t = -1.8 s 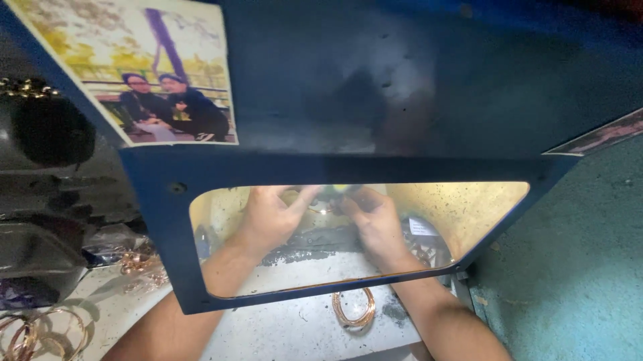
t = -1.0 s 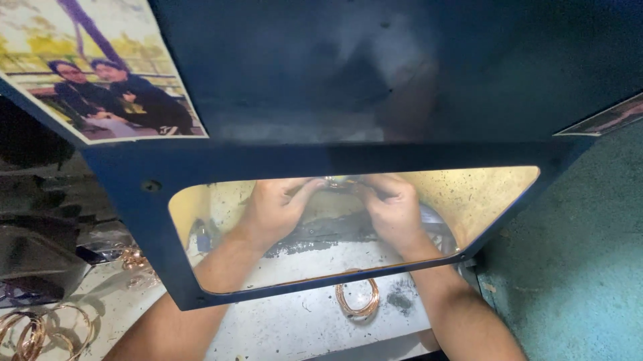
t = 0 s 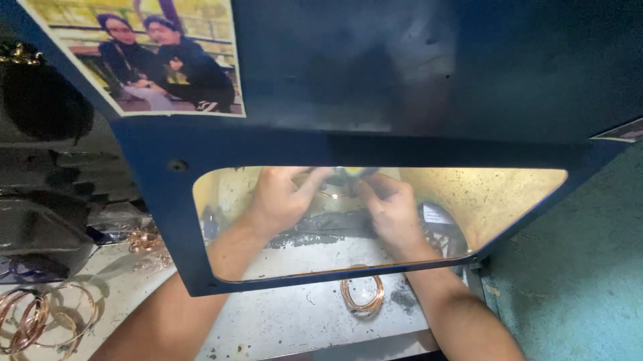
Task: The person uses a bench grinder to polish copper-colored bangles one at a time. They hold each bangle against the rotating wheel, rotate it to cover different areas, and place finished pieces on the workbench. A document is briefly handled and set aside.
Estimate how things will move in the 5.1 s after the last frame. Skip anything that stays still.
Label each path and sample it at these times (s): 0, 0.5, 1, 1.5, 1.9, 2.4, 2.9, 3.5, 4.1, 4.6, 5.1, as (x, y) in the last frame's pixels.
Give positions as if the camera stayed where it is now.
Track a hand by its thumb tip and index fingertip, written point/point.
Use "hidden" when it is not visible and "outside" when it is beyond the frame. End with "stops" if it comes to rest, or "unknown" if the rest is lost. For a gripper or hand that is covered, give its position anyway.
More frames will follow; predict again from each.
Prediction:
copper-colored bangle: (338, 185) (354, 185) (349, 180) (339, 181) (351, 185) (360, 183) (351, 186) (340, 180) (337, 181) (347, 194) (351, 192)
left hand: (328, 176)/(335, 169) (339, 184)/(351, 176) (332, 178)/(342, 169) (327, 173)/(335, 166) (336, 184)/(347, 176) (341, 180)/(351, 171) (334, 173)/(347, 167) (332, 171)/(344, 167) (327, 171)/(339, 168) (335, 191)/(346, 185) (343, 193)/(349, 183)
right hand: (352, 179)/(347, 180) (370, 182)/(365, 179) (361, 176)/(355, 179) (351, 176)/(346, 180) (364, 182)/(358, 184) (379, 174)/(370, 174) (362, 181)/(353, 182) (352, 182)/(343, 172) (345, 178)/(339, 178) (359, 206)/(358, 200) (357, 194)/(356, 189)

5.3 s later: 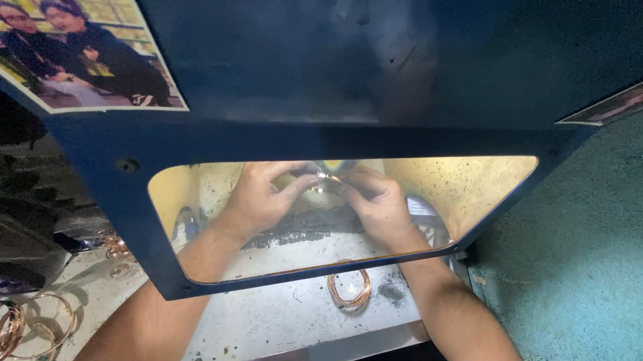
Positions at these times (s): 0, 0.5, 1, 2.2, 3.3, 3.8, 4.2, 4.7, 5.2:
copper-colored bangle: (323, 182) (321, 179) (329, 188) (275, 163) (311, 180) (323, 174) (317, 174) (318, 174) (335, 181)
left hand: (318, 182)/(320, 172) (316, 164)/(320, 160) (323, 191)/(331, 185) (290, 155)/(287, 153) (325, 186)/(326, 181) (310, 167)/(317, 161) (309, 164)/(317, 161) (304, 165)/(314, 160) (319, 174)/(327, 167)
right hand: (336, 182)/(328, 176) (333, 175)/(324, 174) (339, 187)/(334, 185) (313, 182)/(322, 172) (332, 189)/(328, 171) (334, 179)/(328, 164) (330, 176)/(322, 167) (332, 177)/(325, 164) (355, 170)/(347, 165)

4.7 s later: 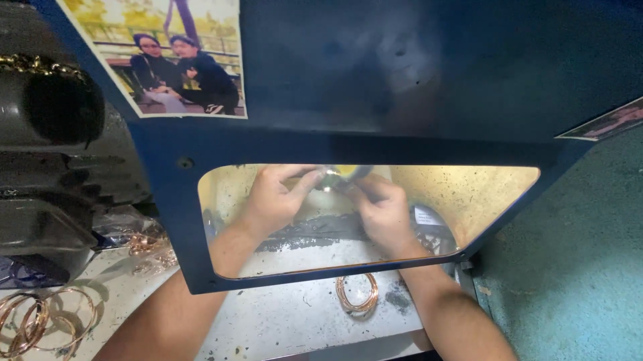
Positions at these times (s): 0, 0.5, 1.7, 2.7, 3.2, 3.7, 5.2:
copper-colored bangle: (333, 180) (348, 187) (334, 183) (331, 184) (334, 182) (342, 180) (342, 187)
left hand: (320, 172)/(329, 168) (334, 181)/(341, 174) (323, 183)/(332, 176) (326, 176)/(331, 170) (326, 180)/(333, 172) (328, 182)/(336, 173) (332, 190)/(336, 177)
right hand: (345, 184)/(338, 172) (367, 178)/(359, 173) (348, 189)/(343, 182) (341, 190)/(332, 182) (344, 189)/(340, 182) (355, 185)/(352, 181) (359, 185)/(355, 186)

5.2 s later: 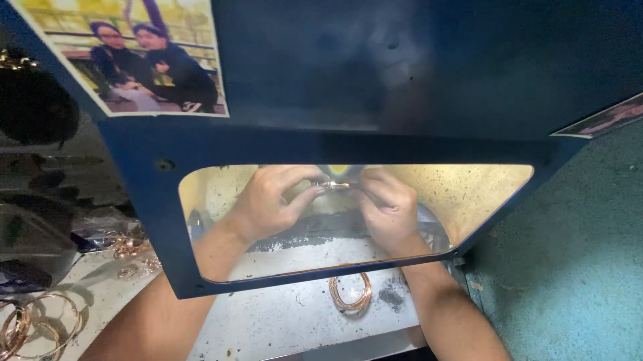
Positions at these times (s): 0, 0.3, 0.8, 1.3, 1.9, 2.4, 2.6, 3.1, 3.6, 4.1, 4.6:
copper-colored bangle: (335, 186) (340, 179) (332, 183) (321, 181) (339, 183) (335, 181) (325, 182) (323, 181) (333, 180) (324, 182) (329, 181)
left hand: (324, 189)/(328, 176) (324, 182)/(330, 172) (320, 179)/(327, 169) (314, 171)/(321, 164) (328, 184)/(335, 178) (324, 177)/(329, 171) (318, 174)/(323, 168) (316, 174)/(320, 169) (321, 178)/(326, 172) (317, 171)/(322, 167) (315, 182)/(321, 175)
right hand: (352, 183)/(347, 184) (358, 179)/(351, 176) (342, 181)/(336, 177) (337, 181)/(331, 173) (356, 180)/(350, 178) (340, 179)/(335, 179) (336, 178)/(331, 181) (332, 179)/(329, 181) (347, 179)/(339, 180) (336, 179)/(330, 178) (343, 179)/(336, 175)

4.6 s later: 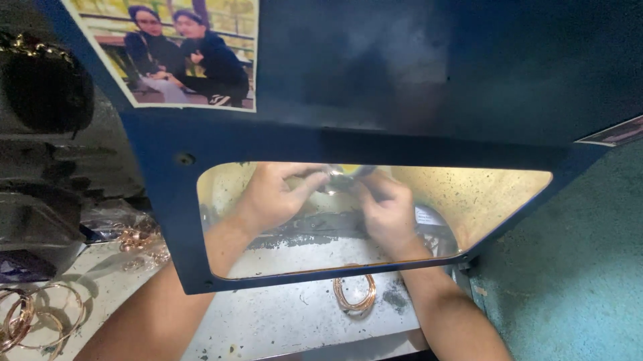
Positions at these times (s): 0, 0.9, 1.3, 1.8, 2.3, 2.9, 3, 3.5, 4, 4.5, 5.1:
copper-colored bangle: (339, 180) (351, 186) (353, 182) (333, 183) (335, 182) (339, 185) (338, 184) (331, 183) (337, 185) (346, 191) (346, 188)
left hand: (325, 181)/(331, 175) (340, 183)/(348, 175) (337, 181)/(344, 172) (322, 173)/(332, 164) (323, 176)/(333, 173) (327, 186)/(333, 175) (328, 185)/(332, 175) (330, 166)/(333, 160) (331, 176)/(333, 173) (334, 193)/(340, 185) (331, 190)/(340, 178)
right hand: (352, 179)/(345, 175) (375, 178)/(366, 173) (375, 174)/(363, 165) (342, 179)/(333, 182) (347, 185)/(341, 176) (351, 186)/(347, 181) (353, 186)/(344, 180) (345, 181)/(335, 176) (353, 185)/(346, 177) (352, 192)/(351, 188) (354, 191)/(358, 181)

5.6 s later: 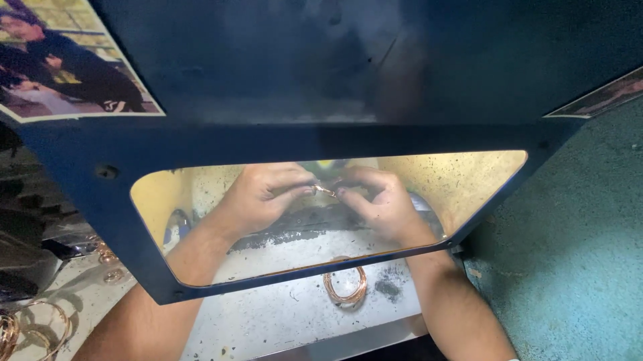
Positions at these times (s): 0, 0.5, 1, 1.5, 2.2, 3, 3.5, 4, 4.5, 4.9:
copper-colored bangle: (325, 190) (321, 180) (324, 179) (316, 175) (320, 178) (327, 177) (335, 173) (312, 177) stops
left hand: (315, 189)/(327, 185) (306, 181)/(313, 168) (312, 183)/(321, 169) (310, 166)/(317, 163) (302, 171)/(311, 164) (312, 173)/(320, 165) (317, 178)/(322, 166) (304, 167)/(312, 162) (299, 162)/(305, 158) (300, 158)/(306, 158)
right hand: (337, 191)/(332, 181) (329, 187)/(332, 175) (338, 179)/(334, 171) (327, 173)/(319, 169) (334, 177)/(327, 170) (348, 174)/(337, 173) (365, 162)/(344, 156) (329, 169)/(322, 169) (327, 180)/(323, 174) (320, 170)/(314, 174)

